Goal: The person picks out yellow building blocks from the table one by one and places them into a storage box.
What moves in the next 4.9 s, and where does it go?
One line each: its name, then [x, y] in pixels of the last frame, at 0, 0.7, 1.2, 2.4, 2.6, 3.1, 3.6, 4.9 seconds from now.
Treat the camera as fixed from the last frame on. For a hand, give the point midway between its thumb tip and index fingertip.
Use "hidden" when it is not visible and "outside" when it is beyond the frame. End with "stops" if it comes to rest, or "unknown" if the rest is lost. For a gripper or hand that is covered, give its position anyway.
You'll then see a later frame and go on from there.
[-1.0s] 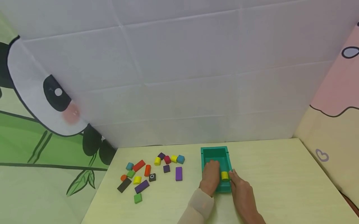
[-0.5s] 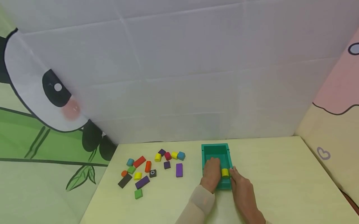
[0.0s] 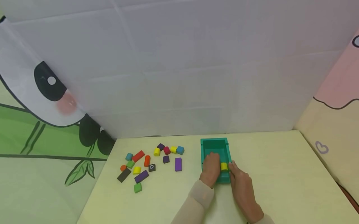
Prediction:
yellow cylinder block: [173, 149] [173, 149] [173, 149] hidden hidden hidden hidden [204, 150]
left hand: [212, 161] [212, 157] [195, 147] [171, 148] [172, 150] [171, 149] [170, 150] [199, 150]

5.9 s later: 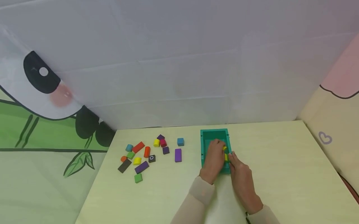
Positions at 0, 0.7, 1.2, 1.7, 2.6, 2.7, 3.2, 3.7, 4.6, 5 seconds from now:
left hand: [219, 147] [219, 148] [219, 150] [219, 152] [219, 152] [218, 151] [211, 146] [187, 146] [154, 154] [141, 157]

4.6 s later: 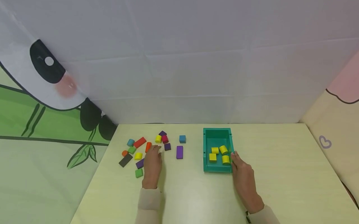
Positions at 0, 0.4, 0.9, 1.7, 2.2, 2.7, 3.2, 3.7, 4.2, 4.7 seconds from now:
yellow cylinder block: [139, 156] [139, 156] [140, 155] [139, 155] [139, 155] [140, 156] [140, 153] [150, 148] [164, 147] [181, 140]
left hand: [156, 150] [143, 153] [135, 155] [134, 154] [135, 155] [134, 155] [134, 153] [144, 149] [159, 147] [176, 141]
right hand: [227, 158] [226, 158] [226, 158] [226, 158] [226, 158] [226, 158] [226, 158] [226, 158] [226, 158] [228, 151]

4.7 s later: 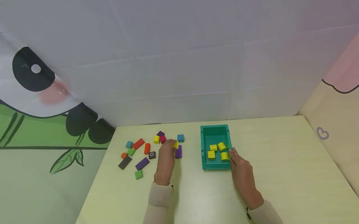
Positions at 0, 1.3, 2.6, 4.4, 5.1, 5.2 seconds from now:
yellow cylinder block: [176, 145] [192, 142] [210, 138] [214, 139] stops
left hand: [171, 145] [188, 141] [205, 138] [207, 137] [209, 140] [209, 141]

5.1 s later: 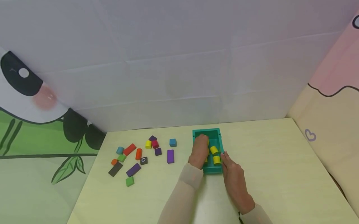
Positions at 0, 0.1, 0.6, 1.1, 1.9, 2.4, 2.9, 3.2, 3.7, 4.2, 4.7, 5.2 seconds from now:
left hand: [201, 144] [202, 144] [203, 144] [203, 144] [204, 144] [204, 140] [196, 139] [186, 138] [159, 141] [148, 145] [145, 144] [145, 144]

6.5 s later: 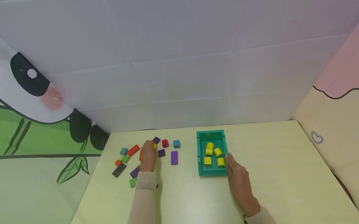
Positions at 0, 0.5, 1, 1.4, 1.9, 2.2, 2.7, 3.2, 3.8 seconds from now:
yellow cylinder block: [155, 146] [154, 146] [154, 146] [158, 145] [165, 145] [168, 144] [176, 144] [180, 141] [186, 140]
left hand: [150, 145] [148, 145] [148, 145] [153, 145] [160, 144] [163, 144] [170, 143] [174, 140] [180, 139]

